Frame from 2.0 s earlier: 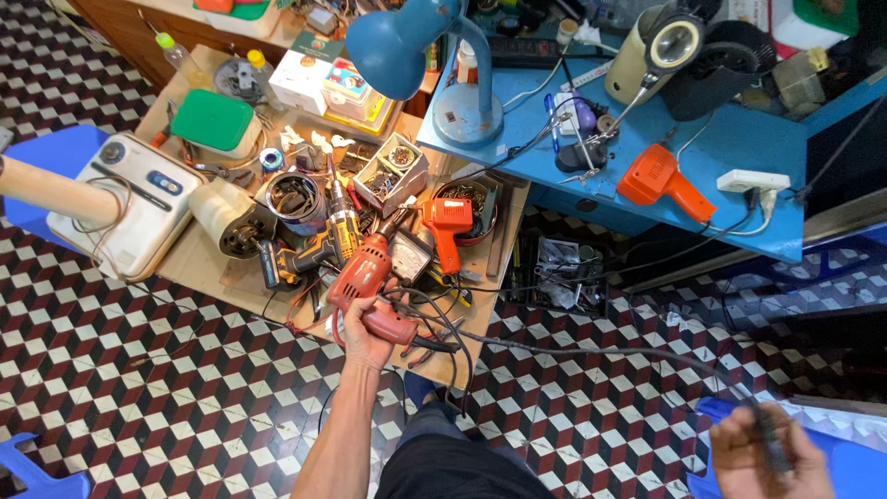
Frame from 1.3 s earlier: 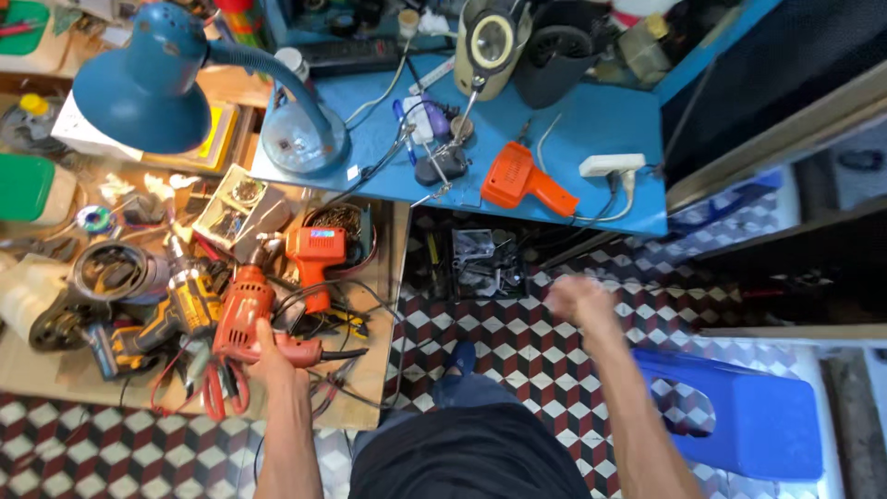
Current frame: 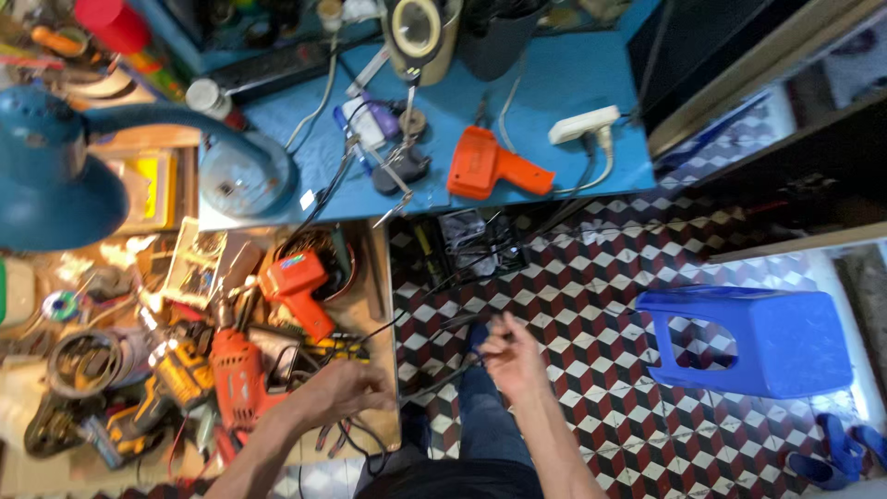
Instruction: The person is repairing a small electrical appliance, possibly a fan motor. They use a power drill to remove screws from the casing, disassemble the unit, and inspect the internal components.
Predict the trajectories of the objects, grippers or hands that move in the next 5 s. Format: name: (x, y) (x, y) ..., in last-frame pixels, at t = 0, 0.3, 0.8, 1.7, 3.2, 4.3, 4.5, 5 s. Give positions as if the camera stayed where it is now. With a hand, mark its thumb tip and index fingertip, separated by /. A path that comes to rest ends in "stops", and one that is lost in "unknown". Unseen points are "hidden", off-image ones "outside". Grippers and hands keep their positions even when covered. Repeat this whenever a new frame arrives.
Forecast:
red corded power drill: (238, 380) (238, 380) (238, 380) (238, 380) (238, 380) (159, 447) (108, 484) (72, 494)
black plug and power cord: (495, 327) (700, 275) (617, 179) (617, 159) hidden hidden hidden hidden
left hand: (391, 405)/(387, 402) (418, 392)/(413, 390) (594, 171)/(594, 136) (588, 153)/(585, 139) (362, 463)/(360, 451) outside outside outside
right hand: (511, 313)/(501, 318) (676, 272)/(689, 263) (622, 184)/(619, 182) (621, 164)/(619, 167) (402, 353)/(396, 336) (212, 462)/(193, 445) outside/(143, 470) outside

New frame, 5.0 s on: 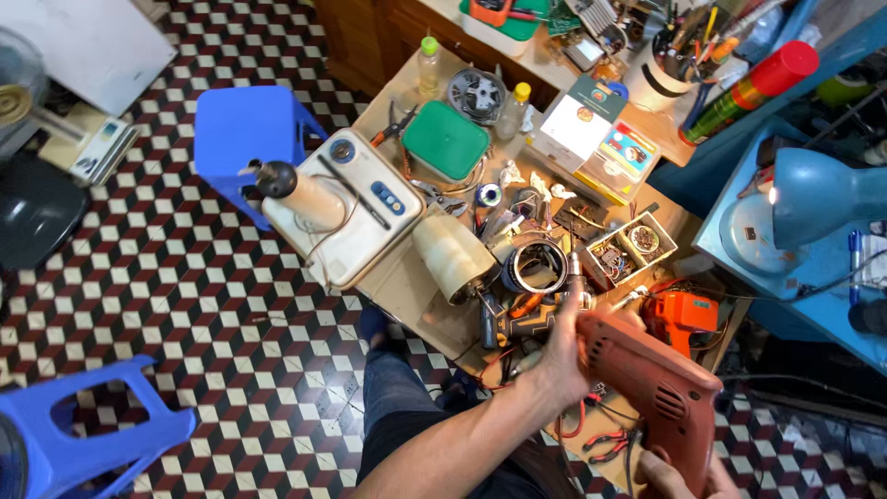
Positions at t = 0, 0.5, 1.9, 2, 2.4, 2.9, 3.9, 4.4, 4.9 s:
red corded power drill: (644, 371) (589, 288) (589, 254) (580, 247) (549, 242) (528, 272) (578, 380) (588, 369) (706, 444)
cream fan motor housing: (455, 258) (455, 258) (455, 258) (455, 258) (455, 258) (455, 258) (474, 257) (468, 257) (478, 256)
left hand: (573, 283)/(619, 309) (551, 199)/(568, 229) (554, 149)/(555, 178) (549, 147)/(545, 177) (534, 161)/(528, 170) (466, 162)/(486, 177) (447, 218)/(441, 233) (449, 221)/(437, 239) (547, 263)/(544, 256)
right hand: (648, 455)/(668, 423) (567, 318)/(621, 313) (629, 290)/(591, 277) (617, 285)/(586, 273) (578, 269)/(559, 266) (551, 284)/(537, 283) (597, 397)/(591, 393) (608, 385)/(599, 382) (745, 471)/(712, 451)

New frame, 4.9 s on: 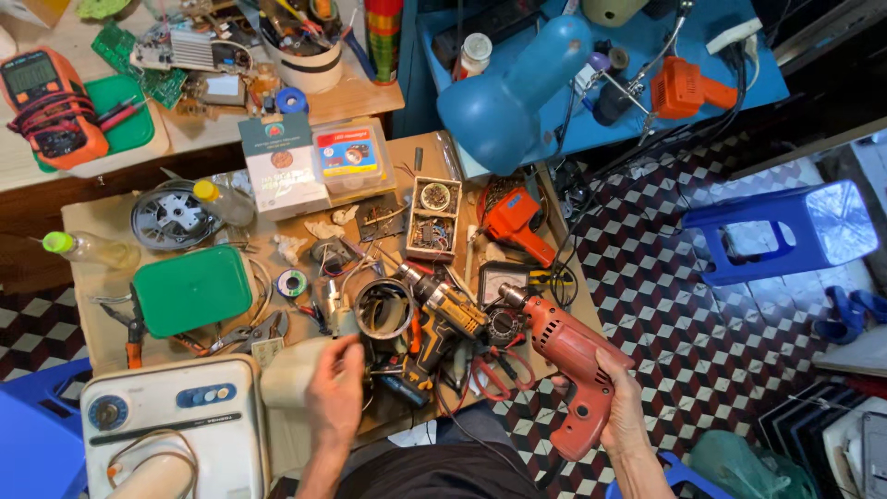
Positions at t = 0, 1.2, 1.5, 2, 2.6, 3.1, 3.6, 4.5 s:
red corded power drill: (571, 347) (475, 239) (466, 237) (459, 235) stops
dark teal drill bit sleeve: hidden hidden (588, 180) (406, 313) (303, 393) (271, 400) (262, 406) (282, 375)
left hand: (352, 355)/(346, 343) (463, 209)/(439, 224) (447, 216)/(412, 232) (411, 329)/(396, 294) (315, 395)/(300, 382) (271, 408)/(266, 386) (280, 414)/(266, 386) (298, 376)/(288, 357)
right hand: (602, 351)/(579, 340) (548, 156)/(553, 152) (596, 166)/(596, 165) (421, 304)/(419, 297) (321, 378)/(320, 371) (295, 371)/(298, 365) (292, 376)/(291, 368) (372, 314)/(361, 310)

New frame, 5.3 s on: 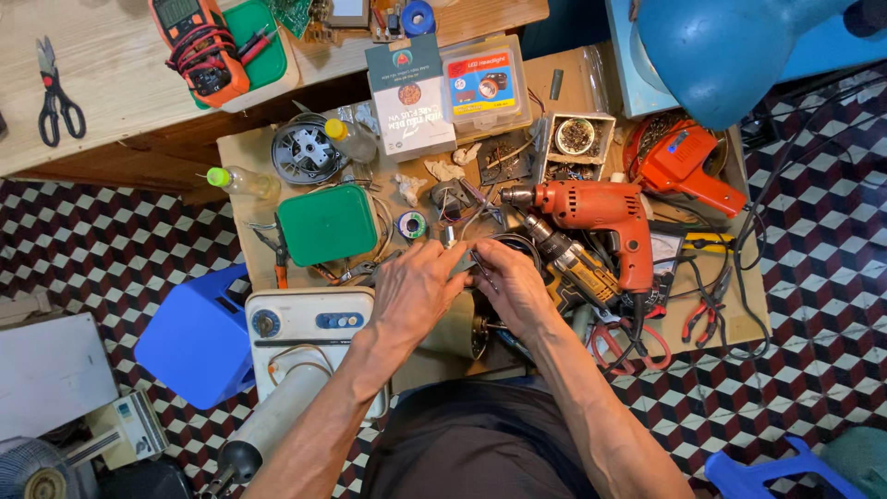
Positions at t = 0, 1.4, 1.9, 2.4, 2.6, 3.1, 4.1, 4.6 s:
dark teal drill bit sleeve: (464, 263) (452, 260) (427, 258) (338, 264) (310, 249) (285, 242) (275, 269) (270, 265)
thin metal drill bit: (481, 268) hidden (495, 282) (482, 302) (456, 304) (427, 289) (302, 241) (309, 250)
left hand: (463, 280)/(461, 243) (451, 270)/(455, 244) (451, 264)/(442, 245) (364, 261)/(353, 247) (322, 252)/(313, 232) (302, 241)/(293, 228) (289, 269)/(271, 268) (267, 269)/(272, 265)
right hand: (484, 244)/(472, 246) (477, 249)/(469, 242) (488, 255)/(479, 245) (470, 277)/(462, 268) (445, 286)/(438, 278) (425, 293)/(412, 281) (316, 241)/(309, 233) (314, 250)/(312, 241)

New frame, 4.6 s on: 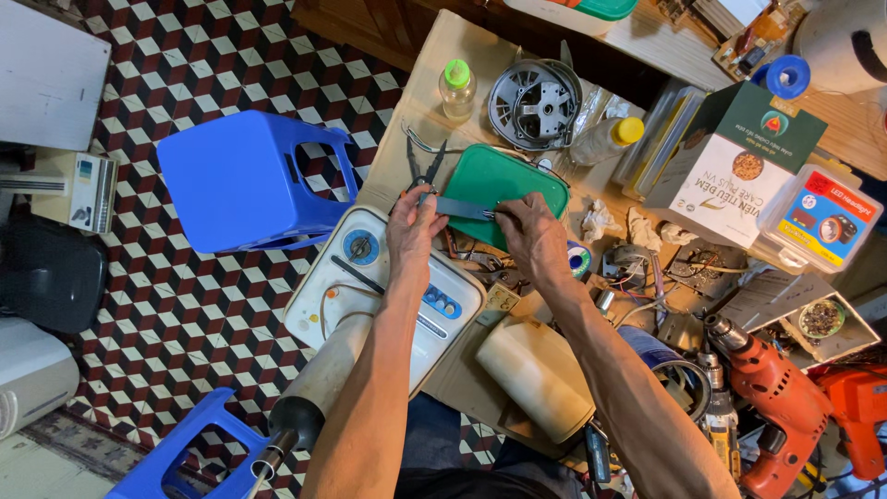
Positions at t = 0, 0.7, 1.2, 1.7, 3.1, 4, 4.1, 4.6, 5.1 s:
dark teal drill bit sleeve: (457, 208) (468, 202) (468, 200) (487, 182) (499, 172) stops
thin metal drill bit: (492, 213) (523, 214) (544, 218) (562, 224) (840, 352) outside outside outside (692, 288)
left hand: (431, 197)/(426, 188) (441, 194)/(439, 179) (440, 191)/(435, 178) (463, 169)/(459, 155) (825, 358)/(827, 334) outside outside outside (702, 283)/(686, 274)
right hand: (498, 219)/(500, 207) (541, 219)/(551, 200) (572, 229)/(576, 222) (588, 241)/(587, 236) (822, 498)/(832, 492) (808, 445)/(810, 433) (808, 444)/(807, 431) (803, 436)/(801, 424) (834, 422)/(776, 398)

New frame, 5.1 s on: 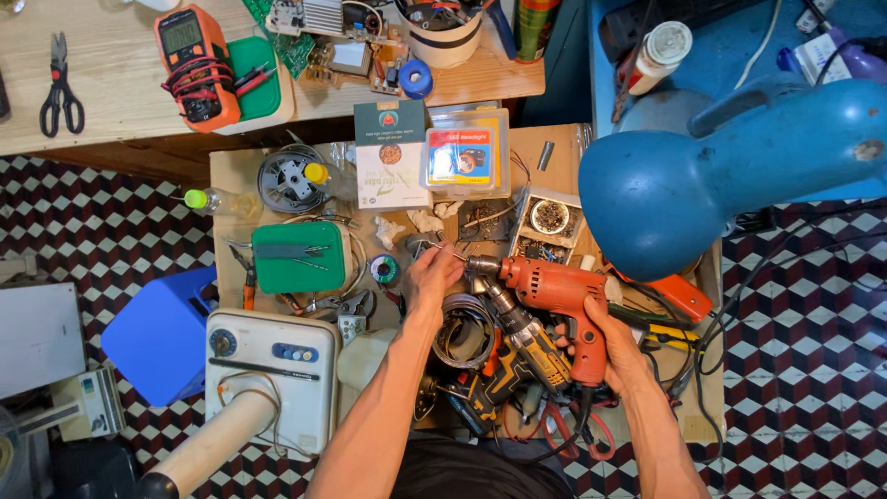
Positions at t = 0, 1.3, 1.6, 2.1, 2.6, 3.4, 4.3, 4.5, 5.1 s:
red corded power drill: (557, 287) (564, 312) (522, 396) (473, 461) (416, 480) outside (391, 451) (415, 439) (458, 442)
thin metal drill bit: (452, 254) (457, 251) (430, 277) (368, 336) (325, 367) (296, 390) (319, 354) (339, 333) (390, 336)
left hand: (447, 248)/(449, 245) (457, 252)/(472, 243) (421, 291)/(440, 296) (369, 346)/(388, 355) (323, 366)/(343, 373) (340, 416)/(356, 424) (339, 357)/(363, 366) (311, 343)/(355, 329) (295, 275)/(296, 270)
right hand: (592, 301)/(567, 303) (587, 360)/(573, 344) (528, 457)/(532, 415) (521, 498)/(505, 434) outside/(438, 471) outside/(405, 490) (400, 489)/(418, 433) (435, 486)/(444, 427) (475, 472)/(477, 428)

